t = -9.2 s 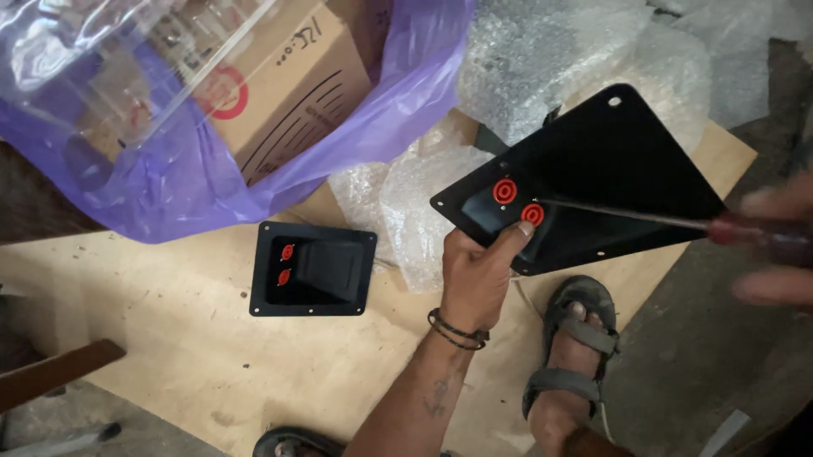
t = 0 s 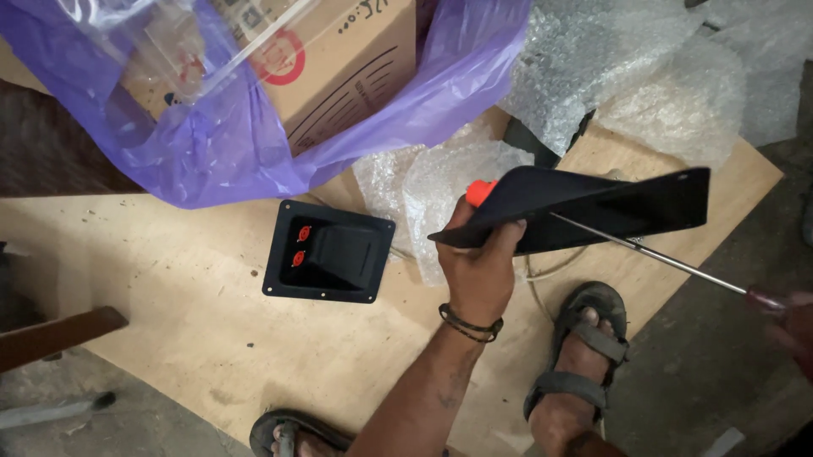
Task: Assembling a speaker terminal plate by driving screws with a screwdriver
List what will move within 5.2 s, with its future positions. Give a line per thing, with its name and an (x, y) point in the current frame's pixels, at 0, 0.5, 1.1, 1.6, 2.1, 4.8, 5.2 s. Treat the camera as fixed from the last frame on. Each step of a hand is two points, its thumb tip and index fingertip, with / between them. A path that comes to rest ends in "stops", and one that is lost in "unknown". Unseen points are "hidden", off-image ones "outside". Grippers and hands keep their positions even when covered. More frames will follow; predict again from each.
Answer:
black speaker terminal plate with red sockets: (574, 207) (569, 206) (569, 213) (561, 207) (553, 190) (565, 190) (571, 189)
long screwdriver with red handle: hidden hidden (679, 266) (669, 258) (647, 251) (651, 266) (653, 272)
left hand: (517, 222)/(507, 204) (502, 218)/(495, 218) (504, 215)/(498, 221) (499, 217)/(492, 212) (489, 243)/(497, 220) (501, 219)/(489, 217) (508, 212)/(498, 223)

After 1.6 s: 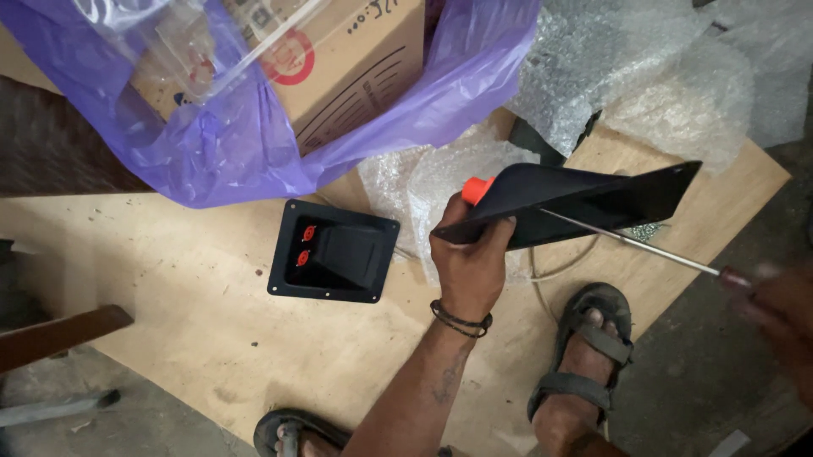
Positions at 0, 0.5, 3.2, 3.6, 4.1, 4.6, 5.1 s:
black speaker terminal plate with red sockets: (568, 203) (559, 187) (572, 187) (577, 185) (570, 183) (564, 187) (545, 189)
long screwdriver with red handle: (673, 256) (653, 249) (659, 262) (660, 269) (662, 258) (643, 261) (634, 257)
left hand: (506, 213)/(499, 208) (495, 240)/(503, 217) (507, 215)/(495, 214) (515, 208)/(506, 218) (507, 209)/(499, 194) (506, 212)/(500, 212) (495, 210)/(486, 197)
right hand: (746, 316)/(748, 286) (730, 268)/(719, 256) (761, 316)/(745, 305) (727, 369)/(722, 355) (710, 298)/(736, 318) (709, 345)/(712, 354) (696, 294)/(683, 284)

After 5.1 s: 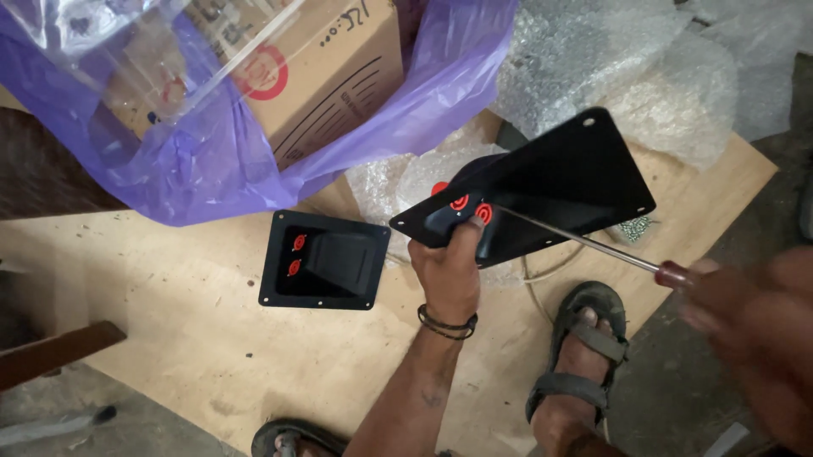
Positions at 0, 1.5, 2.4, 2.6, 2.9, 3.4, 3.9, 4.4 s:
black speaker terminal plate with red sockets: (530, 190) (533, 188) (546, 178) (574, 174) (606, 170) (618, 169) stops
long screwdriver with red handle: (622, 255) (592, 264) (598, 254) (598, 254) hidden hidden hidden hidden
small silver screw: (484, 199) (504, 189) (517, 186) (530, 188) (552, 193) hidden hidden hidden
left hand: (480, 214)/(471, 200) (439, 193)/(473, 157) (469, 193)/(491, 176) (494, 191)/(509, 189) (524, 204)/(536, 191) (535, 208)/(546, 207) (530, 208)/(531, 190) (529, 208)/(539, 193)
right hand: (687, 290)/(673, 280) (615, 250)/(617, 253) (638, 219)/(641, 219) (653, 241)/(653, 249) (584, 247)/(601, 247) (557, 223)/(585, 248) (572, 223)/(588, 249) (571, 224)/(576, 246)

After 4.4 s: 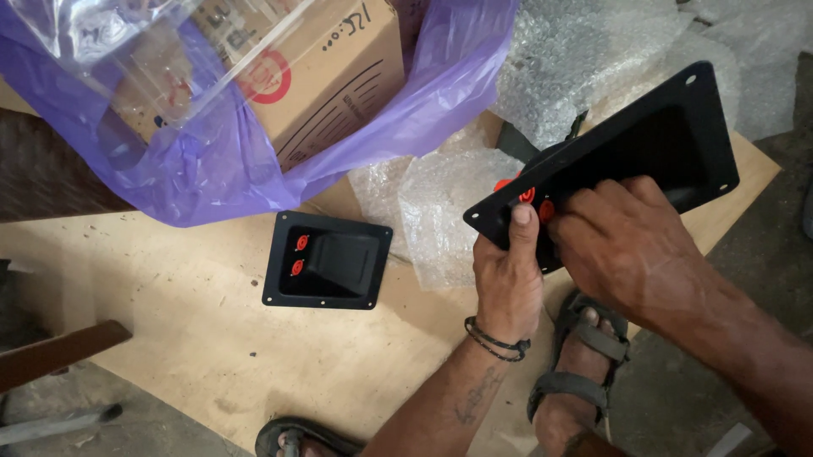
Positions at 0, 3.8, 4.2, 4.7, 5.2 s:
black speaker terminal plate with red sockets: (608, 166) (574, 175) (567, 174) (520, 183) (502, 190)
long screwdriver with red handle: hidden hidden (669, 265) (608, 244) (574, 250)
small silver screw: hidden (524, 195) (519, 193) (473, 191) (460, 195)
small silver screw: hidden hidden (519, 224) (471, 217) (455, 220)
left hand: (525, 207)/(536, 192) (469, 198)/(495, 195) (468, 197)/(497, 213) (437, 196)/(459, 220) (416, 181)/(434, 222)

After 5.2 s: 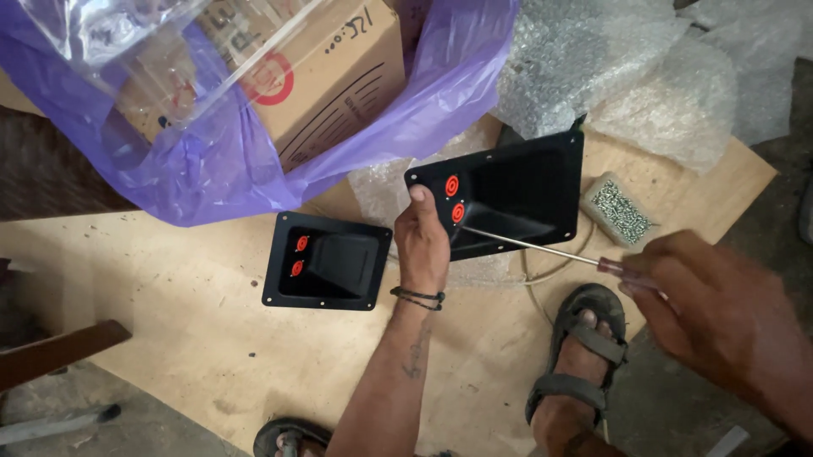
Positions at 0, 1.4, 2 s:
black speaker terminal plate with red sockets: (503, 196) (514, 217) (526, 222)
long screwdriver with red handle: (574, 256) (565, 273) (569, 288)
small silver screw: (456, 225) (463, 235) (471, 237)
left hand: (418, 187)/(435, 227) (442, 189)/(446, 231) (456, 190)/(453, 234)
right hand: (630, 291)/(627, 267) (621, 306)/(611, 279) (605, 331)/(611, 303)

